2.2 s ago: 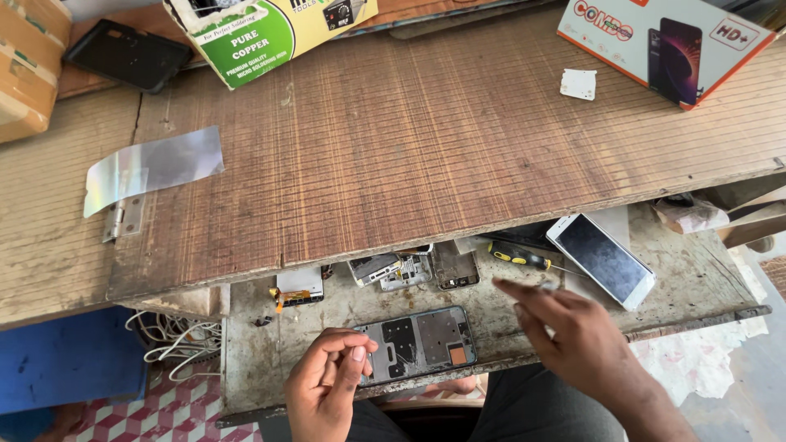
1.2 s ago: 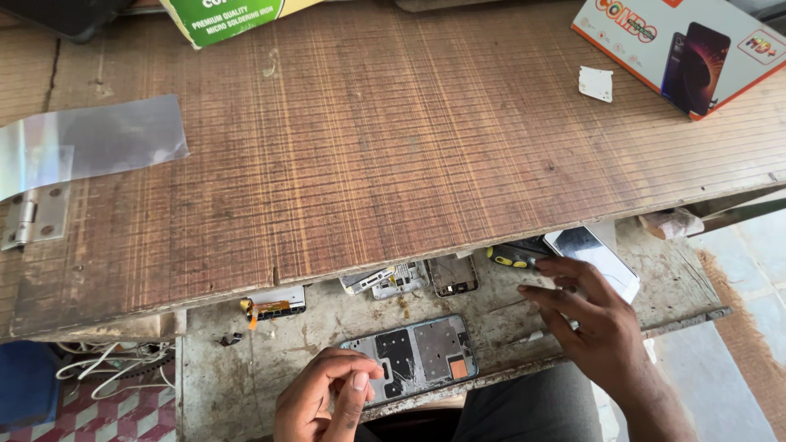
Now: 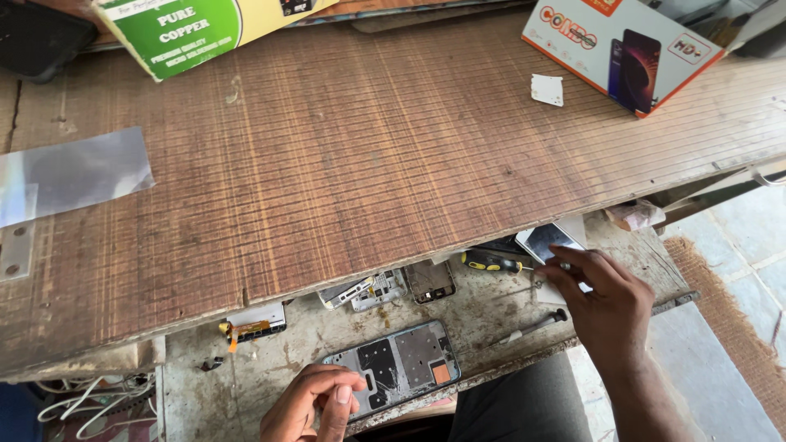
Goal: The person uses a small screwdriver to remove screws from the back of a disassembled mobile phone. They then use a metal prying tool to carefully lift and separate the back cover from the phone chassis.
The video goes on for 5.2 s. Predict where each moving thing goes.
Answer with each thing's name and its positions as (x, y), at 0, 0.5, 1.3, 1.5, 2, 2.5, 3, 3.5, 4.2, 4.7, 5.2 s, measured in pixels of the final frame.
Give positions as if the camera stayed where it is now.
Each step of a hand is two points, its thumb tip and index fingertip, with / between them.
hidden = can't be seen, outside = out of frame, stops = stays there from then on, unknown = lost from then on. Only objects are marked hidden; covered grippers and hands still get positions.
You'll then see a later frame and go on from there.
silver precision screwdriver with black cap: (532, 328) (532, 328) (532, 328) (532, 328) (532, 328) (531, 331) (567, 334) (577, 361) (432, 400) (439, 393) (442, 384)
V-shaped hinged metal tool: (536, 279) (513, 275) (509, 267) (508, 269) (502, 290) stops
left hand: (342, 384)/(351, 384) (337, 388)/(342, 381) (340, 380)/(349, 376) (339, 378)/(347, 373) (336, 386)/(342, 380) (340, 385)/(347, 376) (343, 375)/(347, 375) (328, 372)/(309, 359) (386, 435)/(349, 391) (391, 431)/(358, 383) (394, 428)/(359, 385)
right hand: (545, 270)/(554, 249) (519, 264)/(531, 243) (513, 254)/(523, 237) (514, 256)/(522, 237) (557, 282)/(555, 271) (537, 347)/(530, 329) (566, 339)/(563, 322) (585, 349)/(565, 340) (410, 410)/(405, 390) (418, 399)/(408, 377) (411, 390)/(403, 372)

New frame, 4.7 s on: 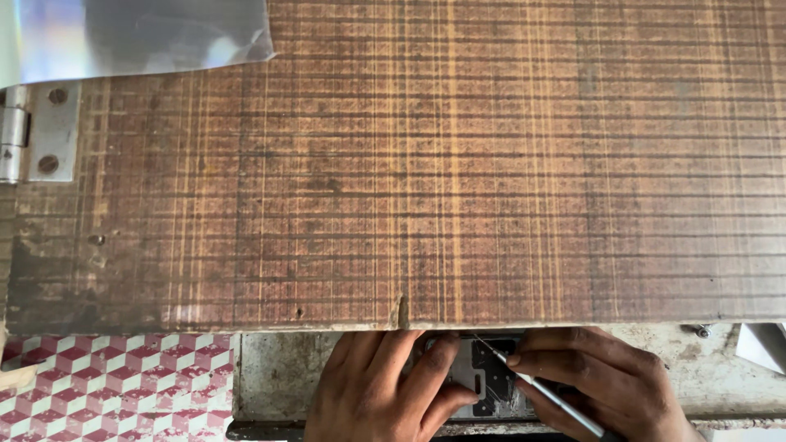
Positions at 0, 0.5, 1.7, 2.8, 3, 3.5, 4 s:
silver precision screwdriver with black cap: (550, 395) (564, 394) (560, 388) (557, 379) (560, 378) (561, 377) (552, 395)
left hand: (475, 407)/(449, 344) (476, 402)/(447, 344) (469, 384)/(439, 339) (469, 377)/(442, 331) (471, 378)/(444, 330) stops

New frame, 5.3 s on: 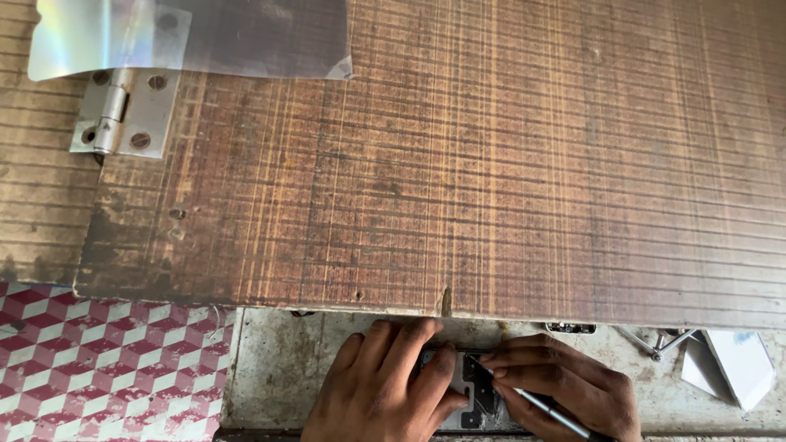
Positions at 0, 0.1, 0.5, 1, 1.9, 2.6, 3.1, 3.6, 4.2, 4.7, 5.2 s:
silver precision screwdriver with black cap: (539, 404) (540, 404) (541, 402) (538, 402) (541, 402) (541, 408) (540, 409) (546, 404) (543, 416) (540, 413) (540, 421)
left hand: (462, 414)/(442, 359) (462, 414)/(442, 361) (463, 407)/(441, 356) (457, 398)/(439, 355) (455, 399)/(438, 355) (458, 400)/(441, 354) (454, 395)/(436, 355) (454, 392)/(437, 351) (456, 395)/(437, 354) (453, 399)/(435, 356) (451, 401)/(434, 356)
right hand: (484, 380)/(499, 374) (485, 381)/(497, 373) (487, 382)/(500, 374) (488, 382)/(500, 382) (487, 386)/(503, 383) (489, 388)/(506, 392) (493, 386)/(497, 391) (492, 389)/(505, 387) (490, 396)/(511, 403) (485, 388)/(509, 398) (494, 411)/(507, 413)

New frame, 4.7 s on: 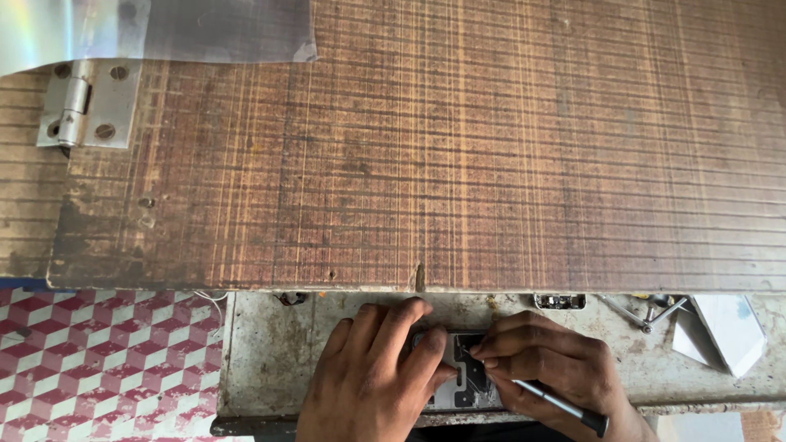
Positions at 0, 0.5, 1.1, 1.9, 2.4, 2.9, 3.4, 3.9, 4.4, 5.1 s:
silver precision screwdriver with black cap: (534, 389) (534, 397) (534, 400) (537, 396) (534, 403) (534, 390) (533, 395) (564, 376) (546, 341) (540, 318)
left hand: (450, 380)/(430, 339) (447, 382)/(429, 340) (448, 388)/(431, 343) (446, 393)/(429, 347) (447, 394)/(430, 349) (446, 396)/(429, 349) (446, 397)/(432, 351) (428, 372)/(414, 340) (412, 334)/(415, 323) (404, 319)/(410, 309)
right hand: (480, 367)/(503, 376) (489, 390)/(502, 391) (480, 379)/(501, 388) (478, 384)/(496, 387) (477, 383)/(499, 389) (479, 384)/(498, 382) (478, 389)/(493, 385) (502, 372)/(510, 341) (512, 333)/(487, 309) (505, 305)/(487, 291)

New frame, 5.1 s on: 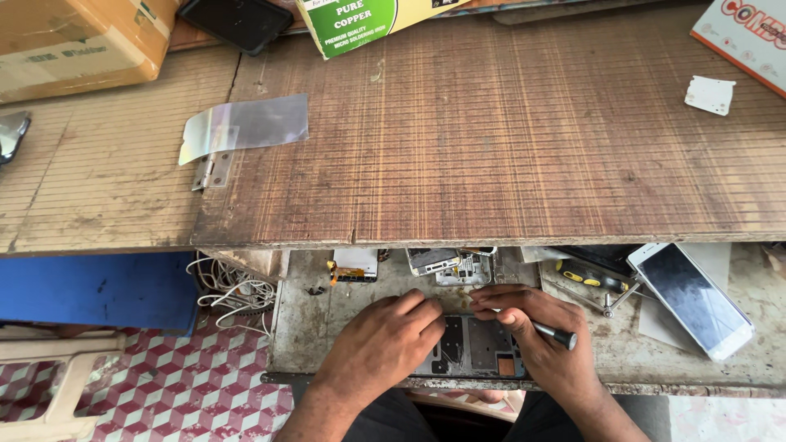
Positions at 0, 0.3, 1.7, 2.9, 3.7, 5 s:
silver precision screwdriver with black cap: (531, 324) (530, 323) (503, 355) (505, 371) (502, 369) (505, 361)
left hand: (424, 337)/(428, 329) (409, 335)/(412, 326) (379, 414)/(363, 401) (453, 419)/(425, 362) (448, 408)/(422, 368) (448, 402)/(424, 369)
right hand: (495, 313)/(484, 305) (497, 313)/(483, 306) (479, 359)/(474, 344) (472, 368)/(471, 352) (472, 370)/(473, 359) (483, 366)/(473, 350)

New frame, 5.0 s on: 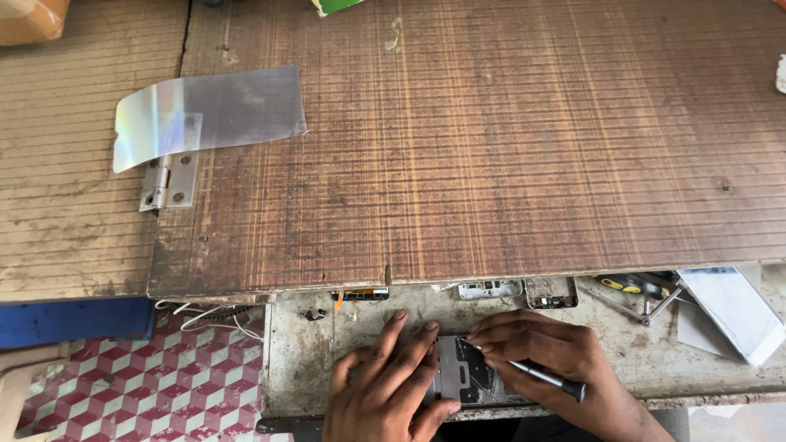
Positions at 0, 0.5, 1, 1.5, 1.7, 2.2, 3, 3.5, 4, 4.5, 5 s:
left hand: (455, 407)/(425, 370) (457, 414)/(426, 375) (459, 412)/(429, 374) (461, 412)/(432, 375) (460, 411)/(432, 374) (461, 409)/(435, 370) (466, 423)/(432, 370) (462, 419)/(430, 378) (461, 425)/(432, 378) (460, 421)/(431, 377) (461, 417)/(433, 372)
right hand: (498, 373)/(488, 357) (484, 381)/(481, 368) (498, 377)/(489, 359) (490, 378)/(491, 366) (505, 369)/(491, 372) (498, 376)/(488, 365) (497, 374)/(495, 357) (494, 375)/(492, 359) (497, 378)/(491, 356) (493, 377)/(487, 357) (490, 371)/(487, 352)

